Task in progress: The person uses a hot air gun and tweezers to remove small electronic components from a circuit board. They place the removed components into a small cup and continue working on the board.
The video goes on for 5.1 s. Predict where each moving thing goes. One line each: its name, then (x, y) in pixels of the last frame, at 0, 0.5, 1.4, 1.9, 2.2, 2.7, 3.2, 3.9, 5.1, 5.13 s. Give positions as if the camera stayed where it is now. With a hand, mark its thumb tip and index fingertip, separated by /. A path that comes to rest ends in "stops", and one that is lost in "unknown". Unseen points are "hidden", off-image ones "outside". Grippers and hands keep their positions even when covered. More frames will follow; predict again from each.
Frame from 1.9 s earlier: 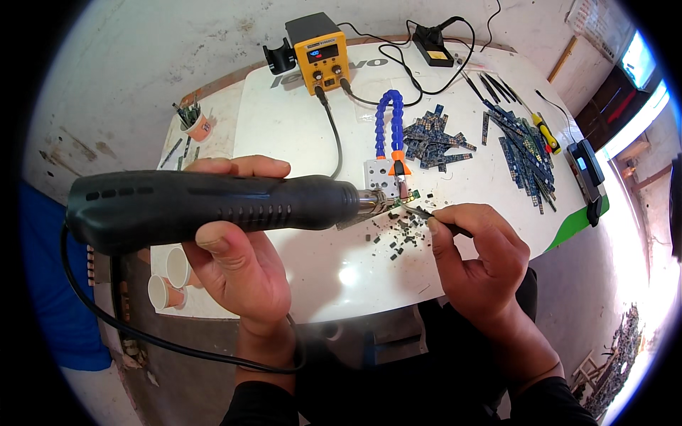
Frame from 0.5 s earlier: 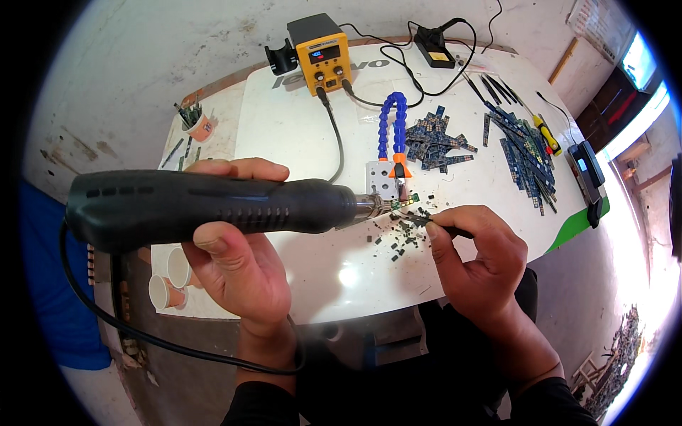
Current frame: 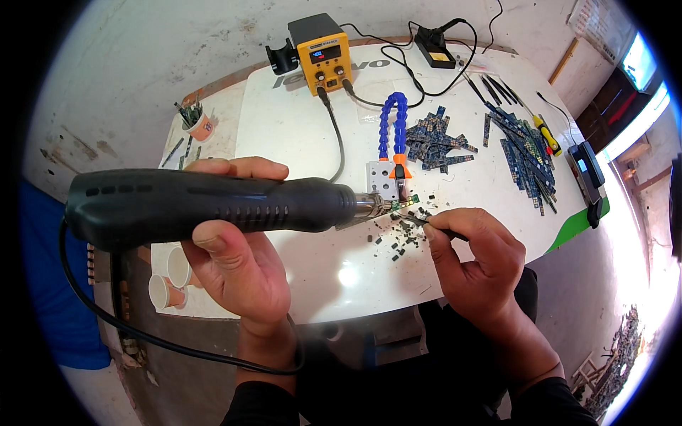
black curved tweezers: (432, 226) (433, 226) (439, 220) (437, 220) (437, 217) (408, 248) (410, 251) (445, 207) stops
right hand: (436, 230)/(439, 225) (436, 231)/(440, 225) (441, 226)/(447, 220) (439, 224)/(445, 217) (441, 221)/(446, 216) (414, 254)/(412, 244) (416, 254)/(414, 247) (448, 210)/(450, 202) (442, 211)/(444, 203) (442, 211)/(444, 202)

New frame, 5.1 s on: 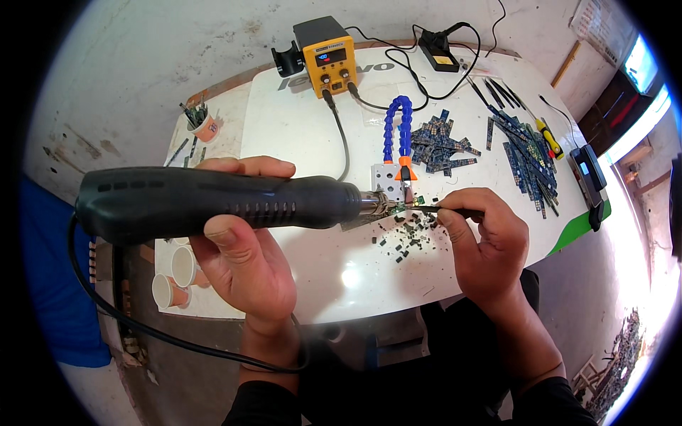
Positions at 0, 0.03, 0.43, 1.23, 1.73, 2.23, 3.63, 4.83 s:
black hot air gun: (226, 201) (226, 201) (226, 203) (218, 216) (233, 207) (258, 203) (278, 202) (279, 198)
black curved tweezers: (442, 210) (443, 210) (439, 209) (396, 265) (443, 245) (464, 213) (468, 206) (468, 207)
left hand: (192, 232)/(226, 155) (192, 232)/(226, 156) (190, 234)/(227, 157) (161, 245)/(207, 165) (186, 241)/(225, 154) (224, 246)/(248, 151) (260, 242)/(263, 151) (273, 241)/(254, 149)
right hand: (445, 214)/(447, 205) (445, 214)/(447, 205) (442, 214)/(445, 205) (406, 269)/(402, 264) (442, 249)/(445, 241) (466, 217)/(476, 210) (471, 211)/(478, 205) (473, 211)/(479, 206)

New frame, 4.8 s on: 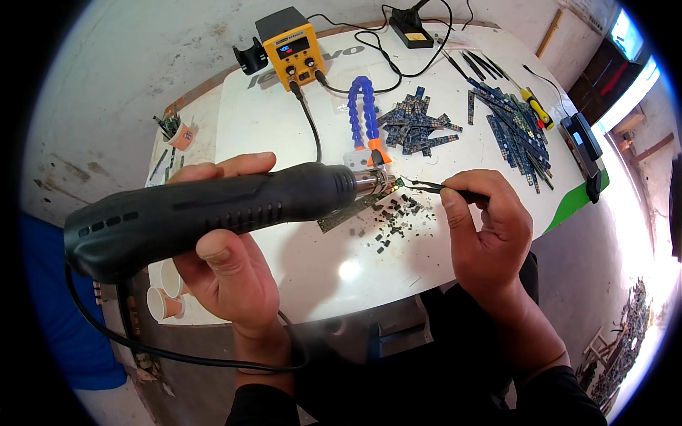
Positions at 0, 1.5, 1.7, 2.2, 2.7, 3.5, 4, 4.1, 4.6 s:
black hot air gun: (218, 206) (221, 207) (217, 207) (204, 214) (204, 213) (204, 214) stops
black curved tweezers: (444, 190) (454, 191) (455, 185) (443, 210) (438, 203) (433, 206) (436, 208) (445, 201) (444, 202)
left hand: (207, 252)/(197, 158) (207, 252)/(204, 158) (202, 252)/(199, 160) (143, 244)/(173, 172) (142, 246)/(171, 171) unknown
right hand: (451, 193)/(456, 187) (458, 195)/(465, 188) (461, 191)/(466, 184) (438, 214)/(447, 207) (437, 207)/(445, 201) (430, 211)/(439, 201) (437, 213)/(443, 201) (443, 208)/(450, 196) (442, 210)/(449, 198)

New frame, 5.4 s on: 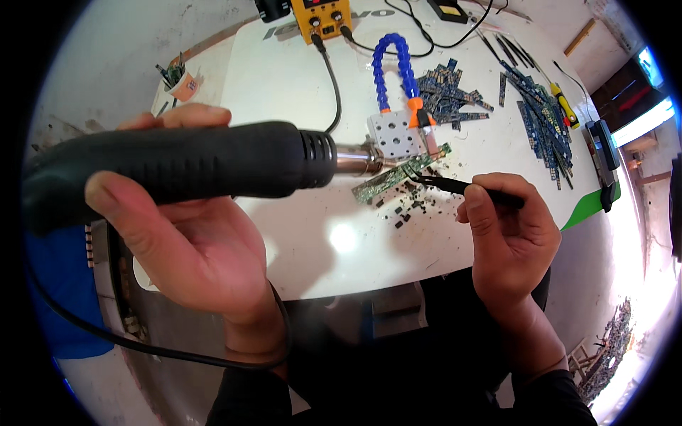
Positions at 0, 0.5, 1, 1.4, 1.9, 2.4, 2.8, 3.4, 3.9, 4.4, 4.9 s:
black hot air gun: (192, 163) (191, 169) (177, 186) (171, 190) (157, 194) (142, 200) (135, 202) (137, 202) (139, 202) (143, 202) (146, 197)
black curved tweezers: (466, 189) (450, 194) (449, 196) (443, 194) (415, 214) (436, 209) (430, 211) (426, 205) (432, 201) (452, 195) (473, 185)
left hand: (92, 199)/(142, 110) (85, 210)/(122, 120) (79, 228)/(115, 141) (76, 232)/(111, 143) (73, 231)/(109, 147) (74, 227)/(114, 149) (74, 231)/(117, 146) (74, 230)/(114, 150) (73, 228)/(117, 148) (77, 231)/(117, 148) (80, 227)/(121, 146)
right hand: (466, 198)/(475, 181) (450, 206)/(459, 186) (444, 211)/(455, 189) (438, 211)/(450, 189) (412, 225)/(424, 207) (433, 222)/(444, 203) (427, 223)/(437, 205) (421, 219)/(431, 200) (432, 213)/(442, 195) (460, 197)/(467, 183) (467, 199)/(476, 185)

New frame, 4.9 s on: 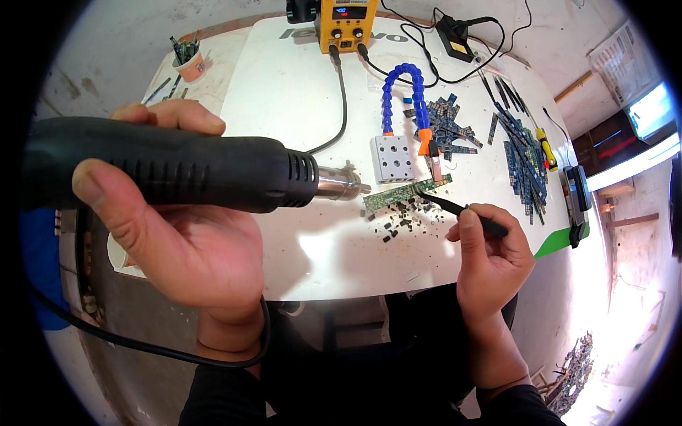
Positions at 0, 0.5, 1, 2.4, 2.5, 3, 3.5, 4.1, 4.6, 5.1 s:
black hot air gun: (181, 167) (174, 166) (169, 77) (300, 13) stops
black curved tweezers: (462, 212) (479, 210) (499, 241) (477, 238) (474, 236) (467, 232) (406, 241) (396, 242) stops
left hand: (87, 182)/(152, 105) (87, 184)/(146, 107) (192, 54)/(175, 44) (284, 22)/(309, 0) (282, 23)/(308, 1) (277, 37)/(284, 19) (275, 95)/(267, 100) (273, 97)/(265, 104) stops
right hand: (457, 223)/(465, 212) (483, 215)/(489, 205) (506, 242)/(504, 238) (486, 241)/(484, 235) (482, 241)/(479, 234) (476, 234)/(470, 227) (416, 245)/(417, 235) (407, 245)/(406, 237) stops

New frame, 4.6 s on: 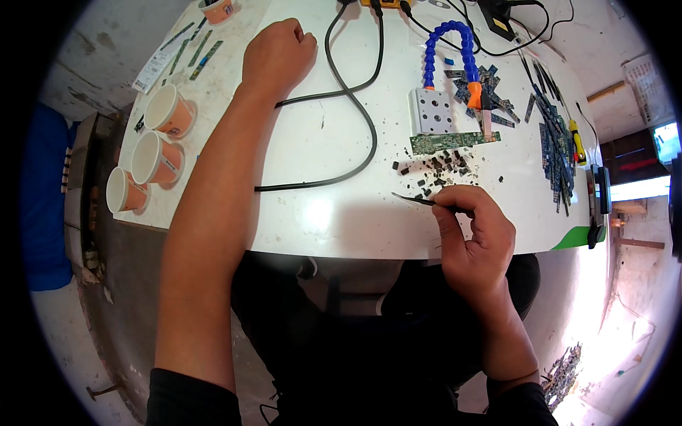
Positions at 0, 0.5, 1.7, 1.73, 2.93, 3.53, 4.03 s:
black curved tweezers: (430, 202) (429, 200) hidden hidden (425, 215) stops
right hand: (441, 208)/(444, 198) (438, 207)/(442, 198) (515, 17)/(516, 16) (514, 18)/(515, 16) (434, 222)/(436, 210) (433, 220)/(434, 212) (427, 224)/(432, 217)

